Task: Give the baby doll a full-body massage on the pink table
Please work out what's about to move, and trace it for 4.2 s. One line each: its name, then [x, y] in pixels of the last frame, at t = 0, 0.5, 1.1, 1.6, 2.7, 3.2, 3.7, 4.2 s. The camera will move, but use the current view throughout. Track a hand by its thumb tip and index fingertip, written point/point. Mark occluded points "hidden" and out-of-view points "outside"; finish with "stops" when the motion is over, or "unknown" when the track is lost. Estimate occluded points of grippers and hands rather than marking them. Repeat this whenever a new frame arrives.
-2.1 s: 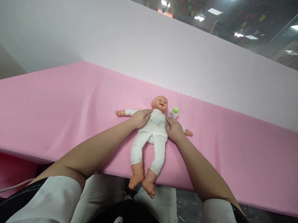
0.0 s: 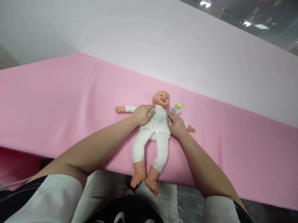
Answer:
left hand: [156, 109]/[156, 107] [155, 111]/[156, 107] [161, 129]/[166, 126] [161, 124]/[164, 113] [154, 113]/[156, 108] [133, 112]/[134, 104] [128, 106]/[125, 99] [128, 100]/[126, 98]
right hand: [168, 119]/[164, 112] [150, 140]/[145, 127] [172, 120]/[166, 111] [171, 120]/[166, 111] [164, 119]/[165, 111] [180, 126]/[183, 119] [188, 127]/[190, 120] [195, 121]/[195, 118]

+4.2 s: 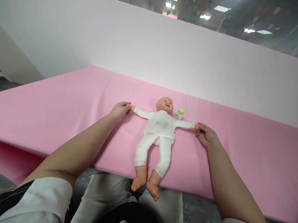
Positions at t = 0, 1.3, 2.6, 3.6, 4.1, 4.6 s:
right hand: [198, 126]/[199, 123] [195, 126]/[196, 125] [195, 124]/[194, 125] stops

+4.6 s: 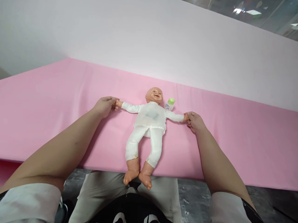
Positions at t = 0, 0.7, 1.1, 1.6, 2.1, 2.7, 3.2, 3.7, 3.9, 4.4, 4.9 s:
left hand: [119, 100]/[119, 101] [119, 100]/[117, 101] [119, 103]/[119, 100] [121, 102]/[117, 102] [122, 104]/[121, 100] [124, 100]/[121, 100] [130, 102]/[126, 102] [145, 121]/[150, 115] [145, 120]/[150, 114] [128, 100]/[126, 102] [136, 104]/[136, 103]
right hand: [185, 112]/[185, 114] [183, 114]/[185, 117] [184, 114]/[183, 115] [181, 116]/[185, 117] [184, 115]/[184, 114] [182, 112]/[185, 115] [180, 112]/[182, 113] [161, 124]/[157, 118] [163, 123]/[157, 117] [180, 111]/[185, 109] [173, 113]/[183, 100]

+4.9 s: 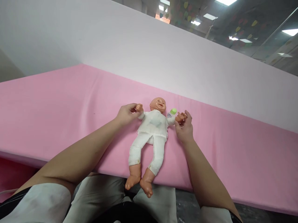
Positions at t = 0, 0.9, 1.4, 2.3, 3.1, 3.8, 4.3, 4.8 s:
left hand: [142, 112]/[141, 110] [134, 108]/[131, 107] unknown
right hand: [175, 122]/[185, 112] [181, 120]/[187, 115] [179, 121]/[186, 114] [169, 127]/[172, 123] [176, 121]/[179, 119] [164, 130]/[163, 125] [181, 121]/[184, 119] [177, 121]/[183, 114]

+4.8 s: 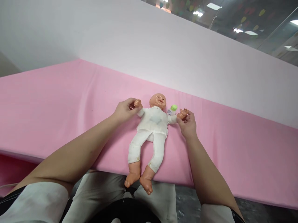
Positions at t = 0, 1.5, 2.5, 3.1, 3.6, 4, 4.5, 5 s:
left hand: [143, 110]/[142, 106] [132, 103]/[129, 104] [150, 121]/[154, 117] [130, 103]/[127, 106] [150, 120]/[152, 116] [149, 122]/[154, 119] [136, 104]/[133, 105] [131, 107]/[130, 100]
right hand: [177, 118]/[184, 111] [182, 117]/[188, 114] [165, 126]/[159, 123] [182, 118]/[188, 116] [165, 126]/[163, 122] [163, 126]/[158, 127] [180, 117]/[187, 110] [183, 118]/[189, 115]

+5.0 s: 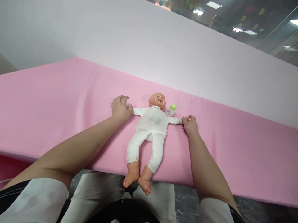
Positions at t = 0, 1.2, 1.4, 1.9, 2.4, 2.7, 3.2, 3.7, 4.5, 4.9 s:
left hand: [130, 107]/[129, 99] [149, 124]/[153, 115] [150, 129]/[155, 118] [151, 150]/[160, 149] [146, 122]/[153, 118] [146, 121]/[152, 116] [150, 143]/[160, 143] [148, 128]/[157, 127] [145, 128]/[156, 128] [149, 149]/[161, 152]
right hand: [182, 118]/[188, 115] [165, 121]/[160, 114] [165, 119]/[165, 112] [183, 118]/[191, 114] [169, 116]/[170, 111] [164, 120]/[159, 115] [185, 113]/[188, 111] [179, 114]/[181, 109] [177, 115]/[178, 109] [181, 117]/[186, 114]

